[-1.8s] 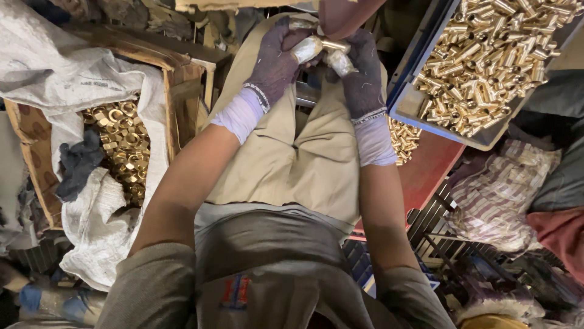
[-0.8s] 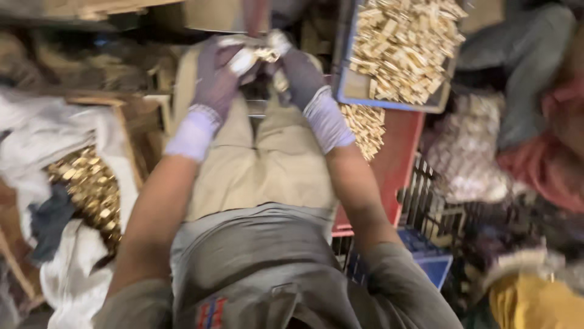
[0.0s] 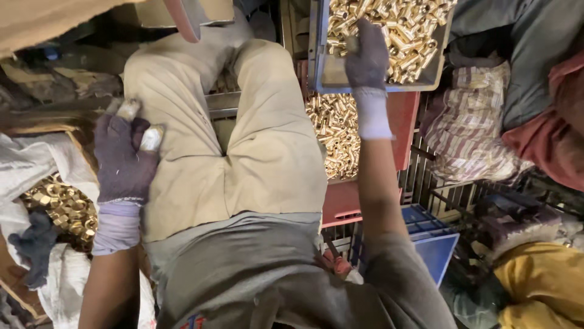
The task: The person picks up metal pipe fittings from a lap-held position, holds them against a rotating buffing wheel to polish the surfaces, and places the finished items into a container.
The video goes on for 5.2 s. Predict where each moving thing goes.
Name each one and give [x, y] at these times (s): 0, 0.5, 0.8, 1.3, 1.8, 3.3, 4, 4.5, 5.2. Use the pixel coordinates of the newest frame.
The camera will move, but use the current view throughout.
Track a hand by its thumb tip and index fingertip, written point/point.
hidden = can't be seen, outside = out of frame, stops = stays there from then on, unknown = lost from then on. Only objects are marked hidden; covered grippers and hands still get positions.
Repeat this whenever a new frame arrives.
brass pipe fitting: hidden hidden [322, 72] [206, 72] [204, 44] [212, 86] [341, 121] [216, 61] [197, 45]
left hand: [160, 130]/[138, 112] [161, 140]/[141, 119] [188, 136]/[177, 114] [194, 87]/[189, 60] [190, 53]/[184, 37] [189, 88]/[187, 65] [208, 138]/[196, 113] [201, 74]/[195, 51] [184, 45]/[188, 36]
right hand: [356, 41]/[360, 27] [360, 44]/[372, 29] [326, 87]/[336, 68] [215, 82]/[212, 69] [210, 51]/[210, 36] [223, 77]/[218, 73] [332, 135]/[339, 123] [211, 70]/[210, 47] [207, 35]/[210, 26]

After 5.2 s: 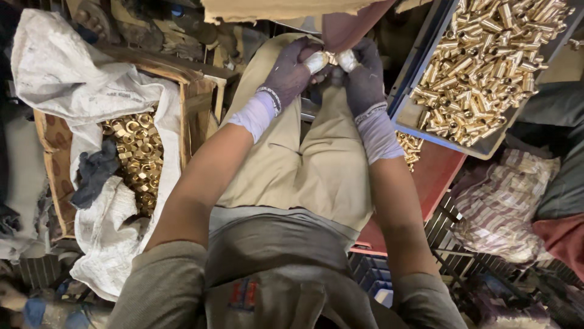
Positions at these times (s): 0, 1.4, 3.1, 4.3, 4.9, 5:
brass pipe fitting: hidden hidden hidden [344, 80] [335, 34] [333, 34]
left hand: [326, 56]/[326, 47] [328, 46]/[331, 41] [273, 114]/[275, 86] [328, 89]/[333, 61] [323, 36]/[320, 19] [323, 37]/[319, 20]
right hand: [344, 52]/[347, 44] [347, 55]/[340, 53] [420, 96]/[426, 82] [342, 91]/[358, 74] [338, 40]/[349, 27] [341, 34]/[351, 19]

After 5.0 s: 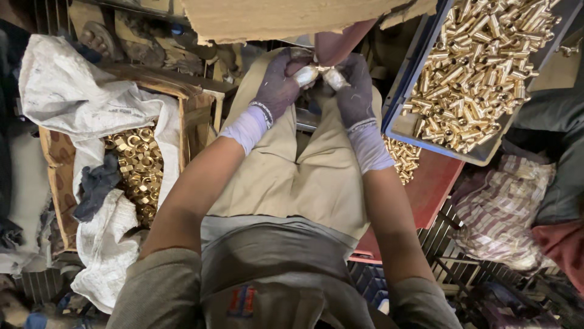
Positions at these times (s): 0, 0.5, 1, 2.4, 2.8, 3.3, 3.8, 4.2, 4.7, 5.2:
brass pipe fitting: [323, 69] [323, 68] [325, 69] [335, 96] [328, 72] [322, 71] [322, 75] [322, 76] [324, 72] [389, 188]
left hand: [314, 72]/[310, 57] [312, 68]/[312, 58] [310, 65]/[306, 58] [319, 103]/[322, 82] [313, 73]/[316, 61] [312, 72]/[315, 65] [311, 73]/[314, 67] [311, 75]/[314, 62] [314, 64]/[318, 65] [366, 184]/[378, 160]
right hand: [330, 70]/[339, 56] [329, 67]/[332, 62] [335, 70]/[332, 67] [344, 108]/[344, 88] [335, 80]/[336, 63] [335, 58]/[333, 57] [330, 84]/[329, 67] [330, 75]/[330, 62] [327, 74]/[324, 71] [397, 202]/[415, 179]

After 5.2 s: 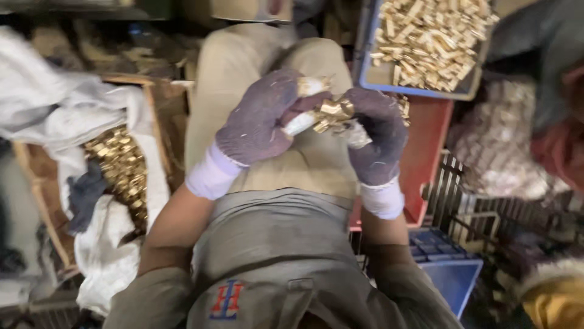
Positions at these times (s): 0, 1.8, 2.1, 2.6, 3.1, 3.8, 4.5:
brass pipe fitting: hidden hidden [350, 63] [280, 59] [265, 16] [259, 21] [261, 22]
right hand: [343, 126]/[358, 100] [378, 59]/[389, 51] [348, 71]/[356, 53] [285, 73]/[290, 53] [276, 29]/[268, 7] [271, 15]/[268, 10] [267, 22]/[270, 9]

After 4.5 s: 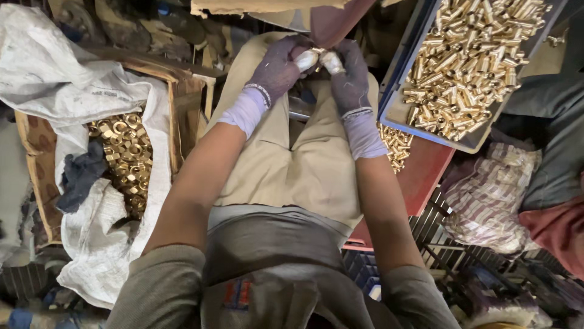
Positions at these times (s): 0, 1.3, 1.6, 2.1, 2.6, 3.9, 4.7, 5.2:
brass pipe fitting: [319, 54] [338, 125] [328, 64] [316, 55] [318, 57] hidden hidden hidden
left hand: [307, 58]/[311, 45] [312, 134]/[322, 99] [312, 69]/[311, 45] [308, 55]/[302, 37] [307, 55]/[305, 40] [300, 91]/[295, 84] [262, 98]/[266, 93] [292, 109]/[312, 94]
right hand: [326, 55]/[331, 44] [343, 131]/[363, 114] [340, 78]/[343, 59] [331, 59]/[335, 42] [328, 56]/[326, 51] [409, 137]/[409, 145] [371, 110]/[376, 100] [388, 120]/[401, 98]

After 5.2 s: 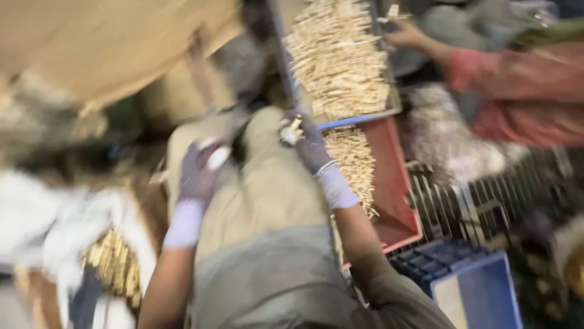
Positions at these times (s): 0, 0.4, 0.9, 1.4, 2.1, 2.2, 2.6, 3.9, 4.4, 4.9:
brass pipe fitting: [294, 127] [240, 158] [243, 152] [226, 116] [220, 110] [221, 109] [219, 109] [242, 145] [257, 188] [276, 163]
left hand: [219, 165]/[227, 147] [228, 165]/[228, 147] [217, 156]/[217, 129] [219, 127]/[214, 116] [213, 113]/[212, 107] [213, 114]/[213, 108] [211, 112]/[213, 109] [230, 152]/[218, 141] [223, 198]/[227, 173] [252, 172]/[238, 150]
right hand: [287, 135]/[285, 116] [242, 173]/[243, 147] [244, 160]/[240, 139] [228, 121]/[227, 107] [230, 106]/[227, 99] [227, 98]/[224, 96] [238, 116]/[220, 101] [248, 157]/[259, 134] [258, 203]/[278, 168] [274, 173]/[295, 152]

